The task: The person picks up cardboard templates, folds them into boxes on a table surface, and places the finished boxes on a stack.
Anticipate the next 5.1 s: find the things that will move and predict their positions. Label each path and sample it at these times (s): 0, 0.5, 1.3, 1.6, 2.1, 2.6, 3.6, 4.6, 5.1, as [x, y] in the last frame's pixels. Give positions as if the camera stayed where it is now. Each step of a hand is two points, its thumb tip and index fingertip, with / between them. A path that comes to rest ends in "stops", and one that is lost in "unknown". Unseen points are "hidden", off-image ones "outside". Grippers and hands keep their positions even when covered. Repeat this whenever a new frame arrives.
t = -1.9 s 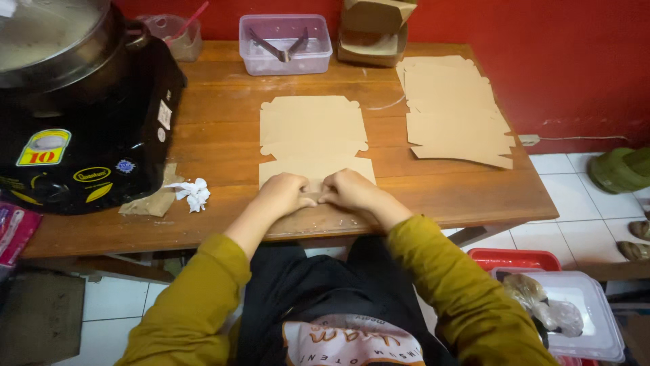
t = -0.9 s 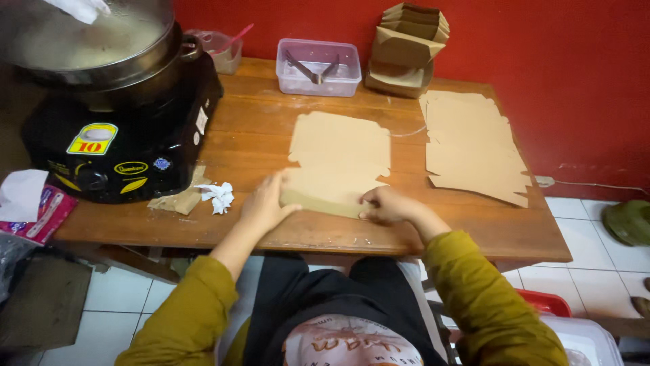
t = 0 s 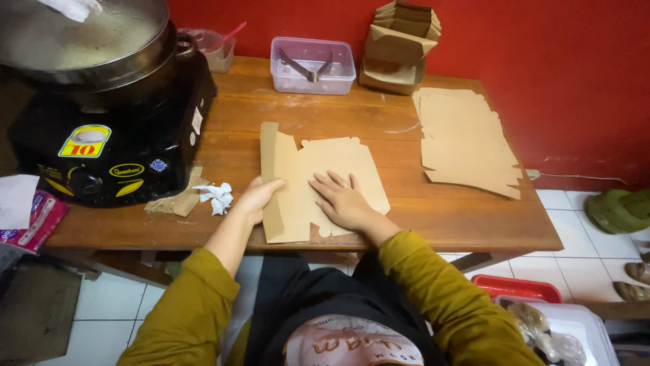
brown cardboard box template: [319, 188] [327, 179] [321, 182] [320, 187] [345, 182] [329, 182] [321, 181] [323, 186] [353, 185]
left hand: [290, 180]/[282, 176] [320, 160]/[311, 154] [298, 162]/[282, 149] [290, 196]/[295, 169] [339, 213]/[340, 179] [336, 203]/[333, 175] [322, 134]/[305, 123] [318, 144]/[319, 144] [386, 194]/[384, 168]
right hand: [319, 203]/[312, 184] [318, 199]/[309, 180] [320, 201]/[314, 182] [382, 177]/[385, 158] [415, 155]/[399, 150] [334, 164]/[348, 142] [349, 178]/[348, 153] [328, 187]/[341, 162] [419, 141]/[399, 152]

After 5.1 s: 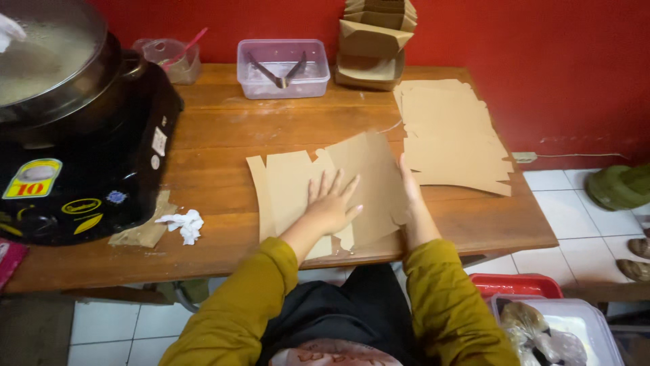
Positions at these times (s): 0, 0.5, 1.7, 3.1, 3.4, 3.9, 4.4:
brown cardboard box template: [327, 198] [323, 201] [297, 188] stops
left hand: [361, 206]/[359, 177] [361, 212]/[358, 185] [336, 227]/[350, 204] [327, 217]/[327, 203] [330, 221]/[322, 185] [305, 230]/[302, 212] [303, 224]/[293, 203]
right hand: [392, 148]/[375, 157] [381, 183]/[384, 155] [387, 231]/[365, 197] [341, 218]/[340, 202] [339, 222]/[340, 199] [344, 214]/[343, 211] [343, 213]/[342, 208]

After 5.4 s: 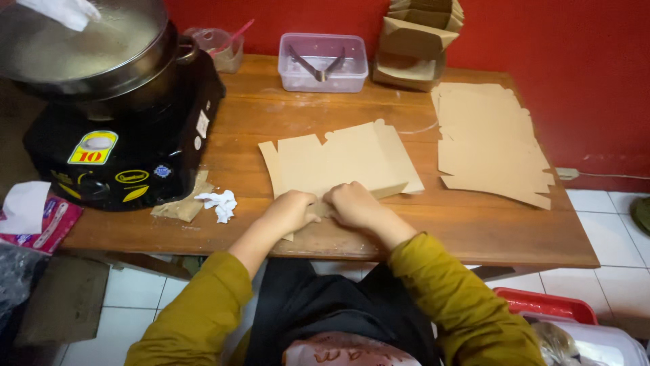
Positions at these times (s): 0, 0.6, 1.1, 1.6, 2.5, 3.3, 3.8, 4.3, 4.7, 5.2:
brown cardboard box template: [337, 173] [333, 171] [334, 172] [334, 173] [340, 171] [344, 200] [350, 207] [355, 209] [356, 207] [361, 198]
left hand: [315, 220]/[312, 209] [309, 220]/[303, 191] [284, 228]/[282, 222] [296, 211]/[277, 189] [273, 162]/[276, 167] [289, 170]/[296, 166] [308, 170]/[310, 170] [318, 172]/[326, 159] [313, 169]/[323, 154] [309, 174]/[319, 161]
right hand: [331, 215]/[333, 209] [326, 216]/[326, 202] [325, 214]/[327, 202] [328, 214]/[326, 202] [328, 215]/[327, 205] [326, 165]/[319, 156] [325, 171]/[323, 169] [339, 173]/[340, 163] [360, 172]/[360, 164] [352, 183]/[348, 173]

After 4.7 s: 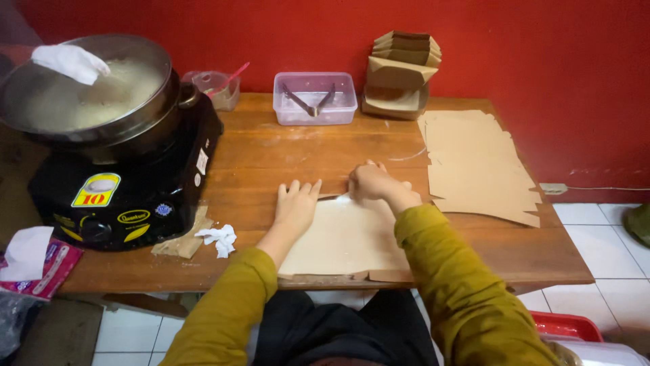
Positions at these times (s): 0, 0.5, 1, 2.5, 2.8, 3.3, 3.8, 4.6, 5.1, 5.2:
brown cardboard box template: [353, 234] [358, 225] [346, 231] [333, 231] [333, 232] [332, 232] [340, 230] [336, 212] [320, 211] [318, 213]
left hand: [309, 198]/[319, 184] [306, 203]/[315, 191] [296, 196]/[310, 188] [366, 208]/[368, 211] [369, 211]/[370, 217] [369, 210]/[370, 217] [382, 276]/[386, 245] [369, 211]/[370, 201] [359, 198]/[361, 186] [357, 196]/[357, 184]
right hand: [356, 199]/[355, 192] [348, 210]/[344, 201] [375, 204]/[375, 185] [400, 204]/[391, 198] [397, 204]/[397, 204] [400, 215]/[399, 210] [433, 255]/[414, 246] [389, 223]/[402, 199] [377, 199]/[366, 192] [376, 200]/[366, 196]

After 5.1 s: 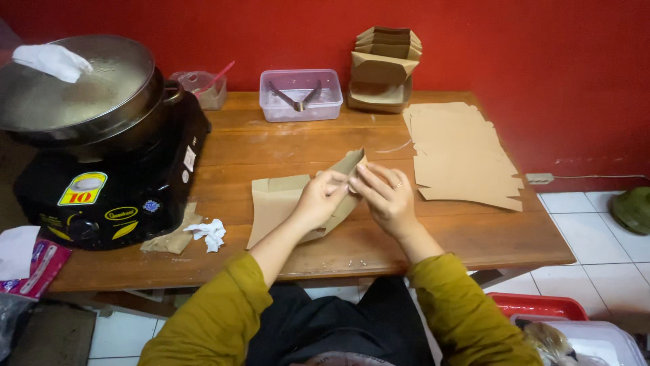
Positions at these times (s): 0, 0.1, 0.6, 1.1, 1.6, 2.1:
brown cardboard box template: [308, 203] [306, 204] [304, 207] [302, 206] [301, 204] [310, 176]
left hand: [347, 190]/[348, 178] [344, 188]/[344, 177] [339, 185]/[342, 178] [336, 189]/[339, 185] [336, 168]/[332, 167] [325, 189]/[322, 177]
right hand: [362, 188]/[351, 181] [361, 189]/[351, 186] [374, 185]/[354, 180] [359, 187]/[353, 191] [325, 218]/[329, 215] [333, 197]/[340, 196]

